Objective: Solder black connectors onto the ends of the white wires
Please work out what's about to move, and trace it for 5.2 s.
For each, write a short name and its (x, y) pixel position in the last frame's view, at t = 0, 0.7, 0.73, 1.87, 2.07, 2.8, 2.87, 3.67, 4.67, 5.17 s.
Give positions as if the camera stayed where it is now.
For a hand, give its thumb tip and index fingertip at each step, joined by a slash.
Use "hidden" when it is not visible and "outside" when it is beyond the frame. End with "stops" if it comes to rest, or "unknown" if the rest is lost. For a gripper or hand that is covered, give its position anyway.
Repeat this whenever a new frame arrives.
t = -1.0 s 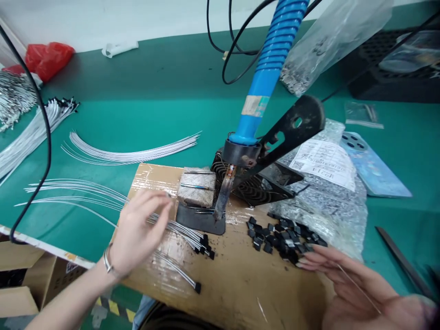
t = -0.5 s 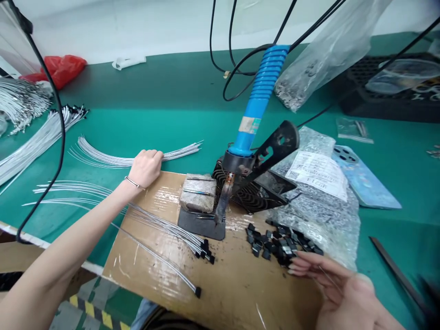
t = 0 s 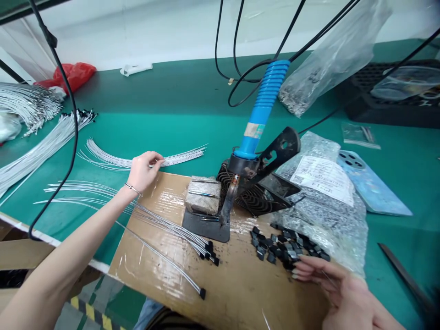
thin silver solder wire: (329, 280) (327, 279) (327, 279) (345, 294) (329, 294) (265, 290) (264, 290) (251, 286) (260, 292) (258, 293)
small bunch of white wires: hidden (140, 165) (140, 165) (130, 189) (141, 214) (140, 224) (140, 224) (132, 212) stops
left hand: (162, 160)/(163, 163) (171, 163)/(171, 154) (171, 163)/(171, 154) (150, 193)/(142, 199) (157, 228)/(147, 231) (172, 241)/(165, 245) (172, 241)/(165, 245) (213, 257)/(212, 271) (215, 255)/(213, 266) (214, 251)/(209, 263)
right hand: (337, 267)/(306, 266) (325, 261)/(299, 263) (325, 261)/(299, 263) (372, 286)/(318, 273) unknown

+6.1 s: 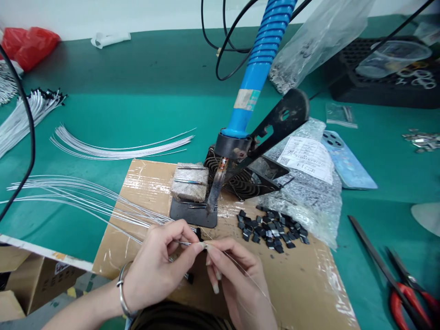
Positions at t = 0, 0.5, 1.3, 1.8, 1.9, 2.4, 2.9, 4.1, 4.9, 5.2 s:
thin silver solder wire: (243, 272) (244, 269) (242, 271) (237, 270) (237, 271) (239, 271) (245, 271) hidden (281, 278) (271, 275)
small bunch of white wires: (110, 208) (109, 209) (109, 216) (108, 218) (108, 218) (109, 219) (109, 217) (109, 218) (105, 215) (106, 215)
left hand: (200, 241)/(195, 255) (198, 243)/(194, 256) (199, 237)/(196, 253) (199, 236)/(195, 251) (198, 235)/(195, 251) (197, 238)/(196, 253) (198, 242)/(200, 259) (197, 235)/(198, 250) (196, 233)/(196, 242) (197, 234)/(197, 243)
right hand: (210, 246)/(205, 257) (211, 244)/(205, 259) (212, 243)/(202, 249) (210, 246)/(201, 243) (209, 246)/(201, 244) (209, 245)/(202, 251) (211, 247)/(207, 258) (229, 245)/(211, 242) (247, 242)/(246, 238) (243, 236)/(242, 232)

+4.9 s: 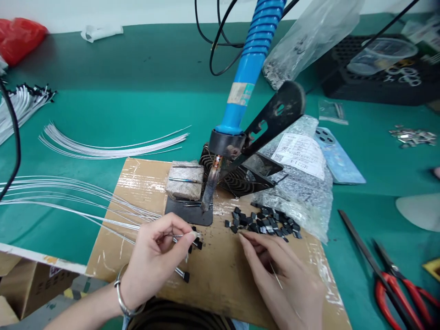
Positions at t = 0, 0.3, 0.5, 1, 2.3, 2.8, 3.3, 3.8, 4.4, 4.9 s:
thin silver solder wire: (275, 273) (265, 271) (262, 274) (276, 276) (249, 278) (242, 264) (235, 259) stops
small bunch of white wires: (98, 216) (99, 216) (99, 216) (99, 216) (102, 213) (104, 211) (107, 203) (109, 200) stops
small black connector: (234, 229) (234, 229) (234, 230) (230, 239) (205, 244) (209, 236) (207, 222) (207, 219) stops
left hand: (191, 232)/(192, 241) (192, 233)/(193, 242) (194, 234)/(194, 243) (193, 232)/(193, 242) (198, 238)/(196, 248) (200, 233)/(197, 241) (197, 220)/(194, 228) (197, 214)/(196, 223) stops
right hand: (243, 239)/(241, 235) (238, 234)/(237, 229) (237, 233)/(235, 229) (234, 235)/(229, 234) (209, 232)/(206, 240) (239, 240)/(228, 233) (225, 239)/(224, 259) (224, 235)/(224, 255) stops

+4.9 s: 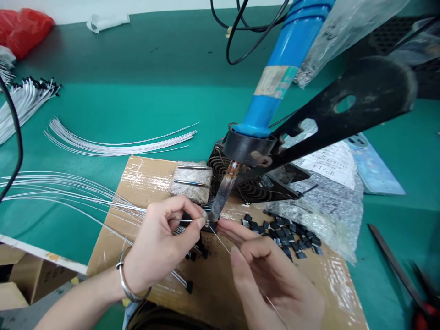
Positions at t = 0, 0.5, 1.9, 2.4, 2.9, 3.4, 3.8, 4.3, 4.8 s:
right hand: (232, 244)/(235, 271) (231, 245)/(232, 270) (229, 246)/(231, 269) (226, 245)/(228, 265) (226, 245)/(228, 266) (222, 247)/(227, 264) (227, 247)/(227, 268) (223, 245)/(225, 265) (221, 245)/(224, 262)

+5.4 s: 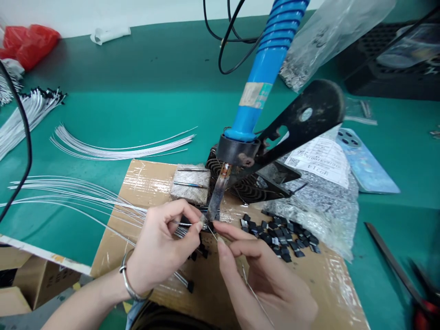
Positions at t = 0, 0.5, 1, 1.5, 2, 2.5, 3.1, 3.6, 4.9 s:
thin silver solder wire: (243, 275) (243, 276) (243, 276) (244, 276) (244, 276) (244, 276) (245, 279) (342, 271) (328, 273)
small bunch of white wires: (109, 204) (107, 204) (107, 204) (108, 204) (108, 203) (107, 204) (106, 205) (86, 217) (86, 217)
small black connector: (210, 225) (210, 226) (210, 225) (210, 226) (210, 226) (210, 226) (208, 230) (190, 260) (190, 260)
left hand: (199, 225)/(199, 231) (199, 227)/(199, 233) (199, 225)/(198, 231) (199, 227)/(199, 233) (198, 225)/(200, 235) (198, 224)/(201, 234) (195, 227)/(195, 234) (157, 185)/(163, 184) (124, 209)/(115, 221)
right hand: (218, 243)/(222, 259) (220, 245)/(222, 259) (220, 244)/(221, 260) (219, 242)/(221, 257) (218, 242)/(219, 257) (219, 243)/(218, 255) (227, 241)/(228, 253) (360, 255)/(319, 247) (333, 254)/(302, 254)

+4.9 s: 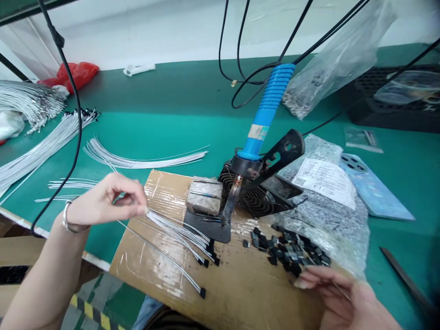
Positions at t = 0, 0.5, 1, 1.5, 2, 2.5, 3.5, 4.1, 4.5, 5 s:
thin silver solder wire: (342, 292) (247, 289) (252, 295) (249, 294) (249, 293) (251, 276) (255, 280) (251, 277) stops
small bunch of white wires: (142, 206) (149, 218) (145, 222) (144, 221) (143, 213) (144, 212) (142, 213) stops
left hand: (151, 209)/(144, 218) (180, 244)/(169, 251) (172, 239)/(162, 246) (170, 243)/(168, 246) (216, 260)/(210, 269) (214, 251)/(207, 257) (216, 254)/(210, 263) (212, 251)/(208, 262) (213, 248)/(209, 261) (216, 248)/(210, 259)
right hand: (344, 271)/(316, 273) (216, 268)/(217, 284) (219, 260)/(220, 283) (219, 260)/(219, 285) (225, 260)/(220, 278) (226, 251)/(215, 252) (227, 256)/(222, 271) (224, 252)/(216, 262) (226, 251)/(217, 262) (225, 251)/(216, 259)

